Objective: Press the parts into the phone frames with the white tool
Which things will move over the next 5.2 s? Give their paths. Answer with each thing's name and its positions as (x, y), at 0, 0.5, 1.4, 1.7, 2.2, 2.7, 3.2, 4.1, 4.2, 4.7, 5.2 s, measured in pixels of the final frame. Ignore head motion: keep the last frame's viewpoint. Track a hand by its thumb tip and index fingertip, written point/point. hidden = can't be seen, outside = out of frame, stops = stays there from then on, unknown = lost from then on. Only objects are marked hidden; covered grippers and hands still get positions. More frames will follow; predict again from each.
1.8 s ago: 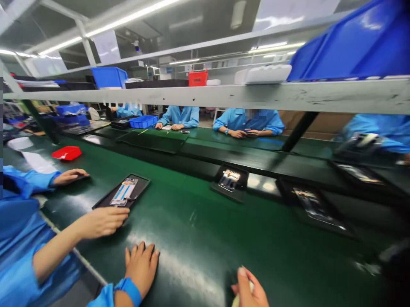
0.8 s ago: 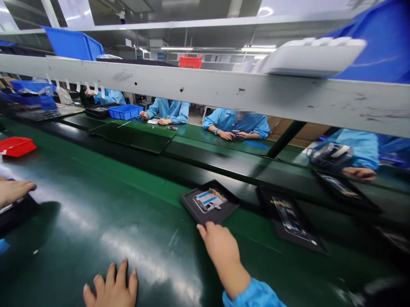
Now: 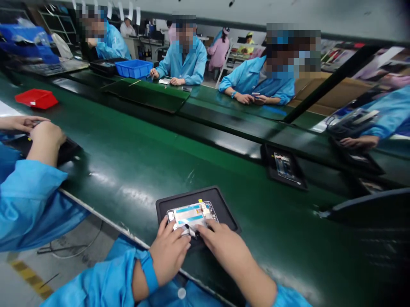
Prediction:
white pen-like tool: hidden hidden hidden hidden hidden (223, 247) (212, 239) (211, 237) (211, 238) (211, 233) (212, 228)
black tray with phone frame: (195, 219) (196, 221) (185, 225) stops
left hand: (185, 244)/(191, 240) (200, 260)/(200, 255) (189, 232)/(192, 228) (190, 235)/(192, 233) (192, 238)/(193, 237) (191, 235)/(191, 238) (191, 236)/(193, 238) (192, 236)/(193, 239) (192, 236)/(193, 240) (192, 237)/(193, 239) (174, 241)/(175, 242)
right hand: (208, 237)/(197, 228) (192, 224)/(186, 221) (222, 234)/(222, 227) (205, 240)/(200, 234) (206, 242)/(199, 237) (224, 221)/(223, 214) (223, 237)/(222, 227) (223, 232)/(219, 225) (223, 232)/(219, 225) (208, 232)/(201, 231) (232, 216)/(221, 213)

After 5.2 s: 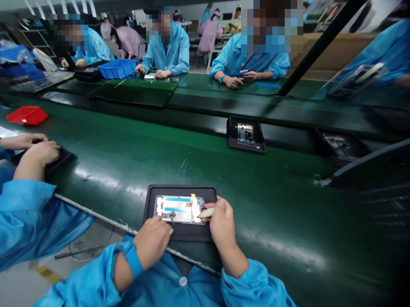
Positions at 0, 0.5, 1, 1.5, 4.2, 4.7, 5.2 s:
white pen-like tool: (206, 213) (205, 211) (202, 204) (198, 203) (230, 202) hidden hidden
black tray with phone frame: (181, 211) (180, 210) (47, 161) stops
black tray with phone frame: (246, 134) (246, 134) (246, 134) (246, 134) (246, 134) (246, 134) (219, 127)
left hand: (170, 230)/(172, 231) (189, 205)/(191, 203) (186, 206)/(188, 204) (187, 207)/(190, 202) (136, 186)/(135, 180) (143, 189)/(143, 184) unknown
right hand: (223, 198)/(215, 198) (221, 197)/(211, 196) (216, 189)/(207, 190) (206, 195)/(203, 191) (247, 190)/(238, 194) (227, 150)/(229, 148) (214, 156)/(221, 160)

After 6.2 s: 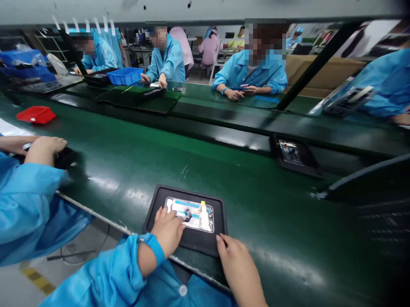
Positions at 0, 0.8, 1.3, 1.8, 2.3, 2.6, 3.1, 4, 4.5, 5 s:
white pen-like tool: hidden hidden hidden (223, 239) (236, 233) hidden hidden (217, 231) (214, 228) (212, 225)
left hand: (182, 223)/(184, 221) (189, 221)/(192, 219) (196, 235)/(200, 235) (199, 229)/(199, 231) (198, 228)/(200, 233) (197, 227)/(201, 231) (200, 230)/(201, 232) (200, 227)/(202, 230) (198, 228)/(203, 228) (181, 203)/(183, 208)
right hand: (219, 238)/(216, 237) (207, 221)/(205, 215) (203, 235)/(200, 244) (225, 213)/(222, 215) (226, 221)/(222, 217) (210, 234)/(205, 229) (210, 232)/(205, 232) (228, 227)/(226, 221) (208, 224)/(202, 227) (223, 215)/(218, 212)

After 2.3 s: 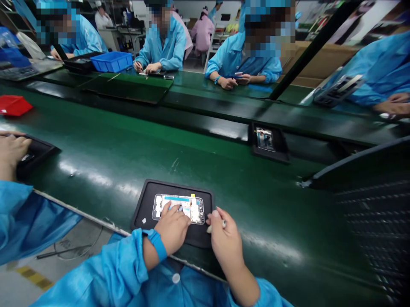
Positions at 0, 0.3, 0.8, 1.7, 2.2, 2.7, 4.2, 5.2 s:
white pen-like tool: (223, 224) hidden hidden (205, 223) (202, 220) (200, 218) (205, 218) (202, 212)
left hand: (187, 221)/(189, 225) (186, 220)/(189, 223) (188, 223)/(190, 224) (189, 220)/(191, 222) (187, 221)/(192, 221) (170, 197)/(172, 202) (188, 196)/(191, 191) (185, 208)/(190, 206)
right hand: (213, 213)/(211, 209) (198, 226)/(194, 221) (198, 224)/(194, 224) (215, 219)/(214, 213) (196, 217)/(190, 220) (210, 208)/(207, 204) (222, 204)/(213, 201) (214, 200)/(207, 196)

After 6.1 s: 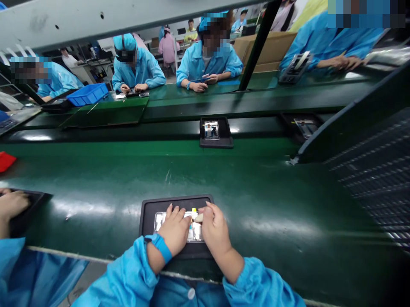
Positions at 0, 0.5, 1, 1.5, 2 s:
right hand: (207, 208)/(204, 204) (208, 209)/(205, 204) (188, 212)/(184, 214) (209, 206)/(207, 203) (196, 212)/(196, 209)

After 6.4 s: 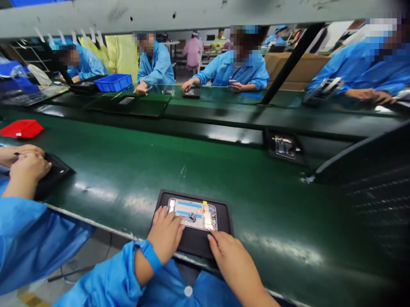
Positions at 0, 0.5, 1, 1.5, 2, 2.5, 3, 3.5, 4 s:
white pen-like tool: hidden hidden hidden (234, 265) (228, 231) (225, 231) (222, 231) (222, 223) (221, 223)
left hand: (179, 224)/(182, 217) (179, 208)/(182, 211) (197, 225)/(201, 227) (205, 234)/(208, 234) (204, 230)/(207, 231) (204, 230)/(206, 231) (204, 231)/(207, 231) (200, 221)/(199, 214) (174, 207)/(174, 211)
right hand: (212, 238)/(208, 233) (213, 235)/(210, 231) (207, 229)/(201, 225) (211, 234)/(211, 242) (238, 214)/(233, 215) (237, 227)/(233, 222) (229, 226)/(223, 223) (234, 212)/(226, 213) (230, 212)/(226, 211)

